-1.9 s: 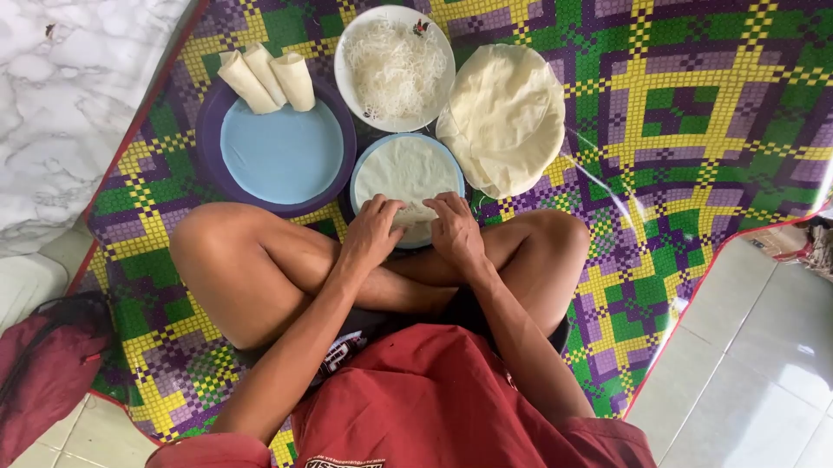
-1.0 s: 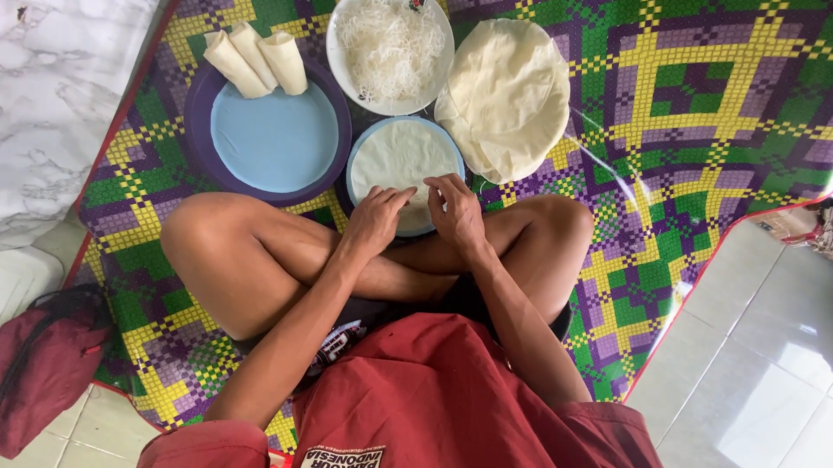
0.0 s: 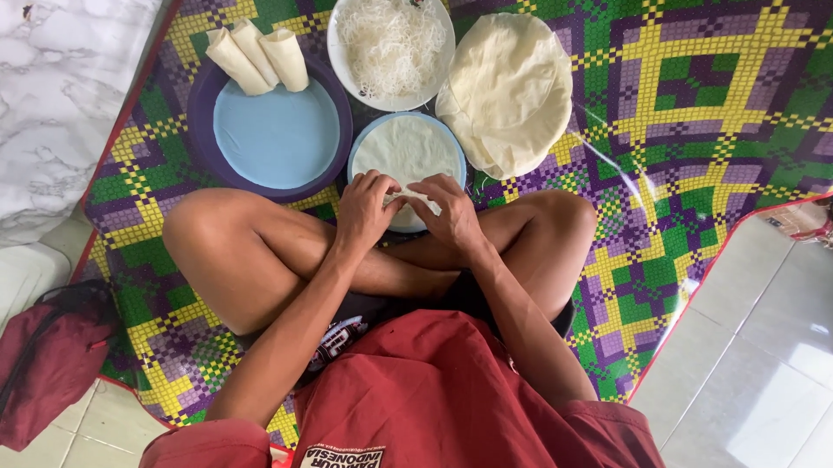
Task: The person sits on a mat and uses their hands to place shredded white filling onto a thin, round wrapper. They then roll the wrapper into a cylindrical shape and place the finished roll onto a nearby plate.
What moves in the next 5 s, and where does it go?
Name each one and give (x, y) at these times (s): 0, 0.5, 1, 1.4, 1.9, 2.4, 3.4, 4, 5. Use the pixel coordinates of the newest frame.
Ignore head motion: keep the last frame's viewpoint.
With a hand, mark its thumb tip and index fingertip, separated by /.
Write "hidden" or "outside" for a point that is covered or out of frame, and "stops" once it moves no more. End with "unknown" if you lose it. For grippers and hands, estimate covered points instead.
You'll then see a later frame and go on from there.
left hand: (406, 199)/(394, 192) (402, 193)/(397, 197) (382, 168)/(391, 143) (362, 105)/(368, 93) (354, 85)/(361, 73) (356, 87)/(362, 72) (406, 192)/(411, 180) (391, 204)/(391, 194) (396, 204)/(396, 195)
right hand: (409, 196)/(407, 184) (428, 192)/(416, 186) (423, 161)/(414, 155) (420, 99)/(425, 95) (388, 84)/(391, 91) (397, 36)/(396, 40) (415, 185)/(414, 189) (438, 195)/(428, 189) (425, 204)/(418, 192)

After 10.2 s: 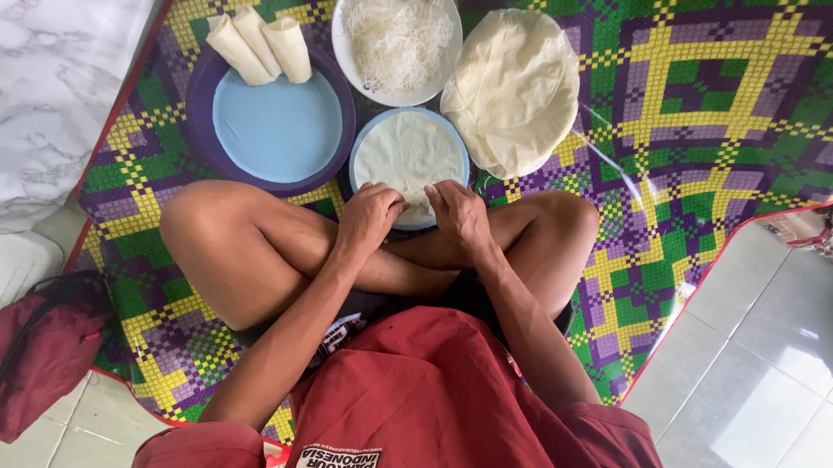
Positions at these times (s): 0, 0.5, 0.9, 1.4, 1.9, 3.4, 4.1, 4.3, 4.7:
left hand: (406, 204)/(396, 205) (374, 133)/(379, 108) (369, 108)/(376, 97) (370, 104)/(376, 89) (369, 105)/(377, 87) (406, 195)/(411, 189) (412, 197)/(420, 191) (397, 200)/(403, 189) (394, 203)/(393, 183)
right hand: (426, 190)/(432, 199) (409, 142)/(410, 125) (386, 85)/(401, 86) (403, 88)/(411, 80) (411, 63)/(411, 71) (439, 199)/(434, 190) (422, 200)/(422, 192) (432, 197)/(427, 189) (422, 207)/(417, 184)

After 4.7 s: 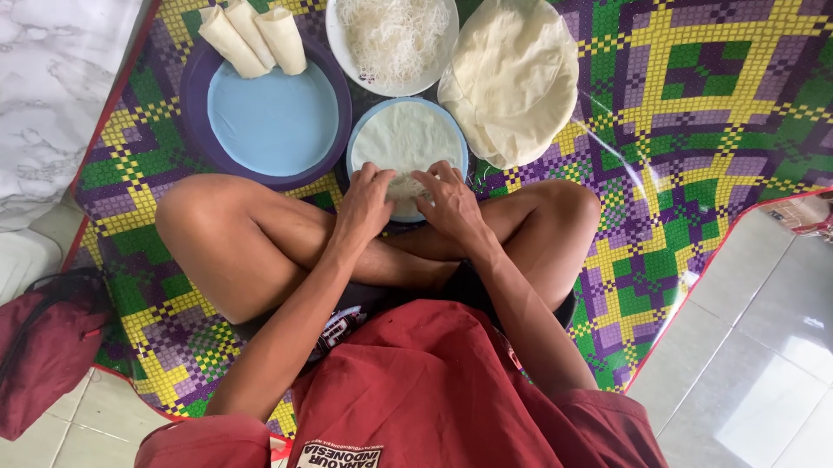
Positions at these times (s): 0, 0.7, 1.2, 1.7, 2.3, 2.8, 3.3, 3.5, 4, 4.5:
left hand: (392, 197)/(391, 177) (398, 193)/(401, 185) (402, 198)/(399, 188) (397, 199)/(395, 186) (399, 197)/(397, 186) (403, 201)/(402, 185) (408, 204)/(398, 181) (402, 202)/(398, 193) stops

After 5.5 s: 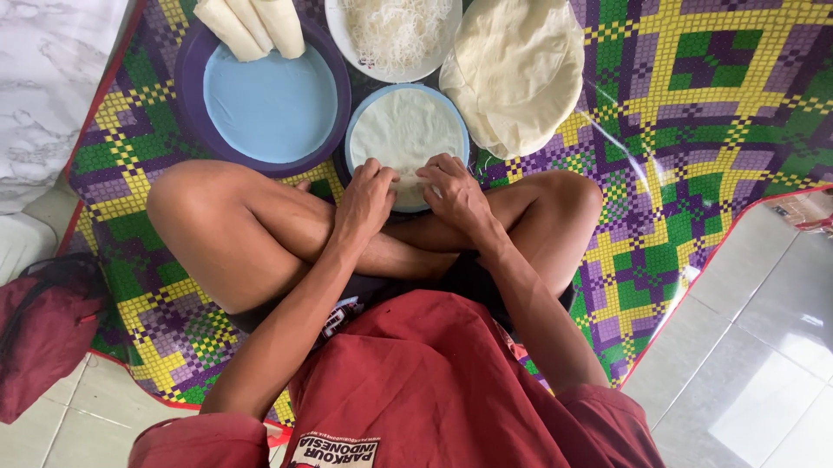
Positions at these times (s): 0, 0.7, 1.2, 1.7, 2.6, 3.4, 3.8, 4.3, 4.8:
left hand: (391, 189)/(391, 181) (380, 165)/(375, 169) (382, 149)/(384, 155) (383, 148)/(386, 149) (393, 150)/(398, 136) (477, 142)/(478, 126) (454, 150)/(457, 137) (445, 148)/(447, 134) (467, 139)/(474, 126)
right hand: (427, 184)/(420, 176) (413, 163)/(409, 163) (408, 154)/(407, 165) (401, 160)/(406, 168) (418, 148)/(406, 150) (495, 144)/(497, 163) (488, 148)/(486, 162) (475, 141)/(469, 152) (488, 140)/(477, 155)

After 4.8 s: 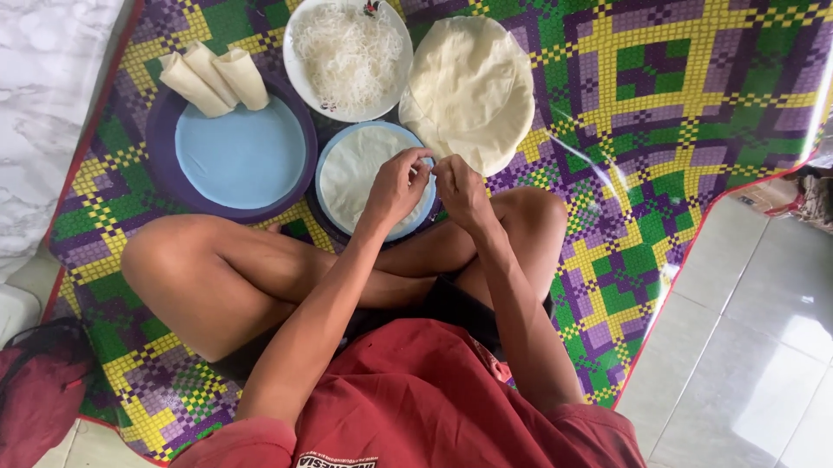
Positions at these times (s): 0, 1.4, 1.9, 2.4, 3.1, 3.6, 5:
pinch of shredded white filling: hidden hidden hidden hidden (342, 105) (334, 94) (376, 204)
left hand: (427, 167)/(432, 154) (364, 165)/(367, 173) (328, 168)/(334, 168) (334, 146)/(328, 182) (330, 113)/(329, 100) (317, 95)/(320, 83) (366, 213)/(371, 193)
right hand: (447, 166)/(439, 181) (404, 176)/(415, 174) (357, 171)/(360, 178) (374, 162)/(381, 171) (355, 111)/(357, 94) (346, 85)/(343, 83) (385, 201)/(384, 197)

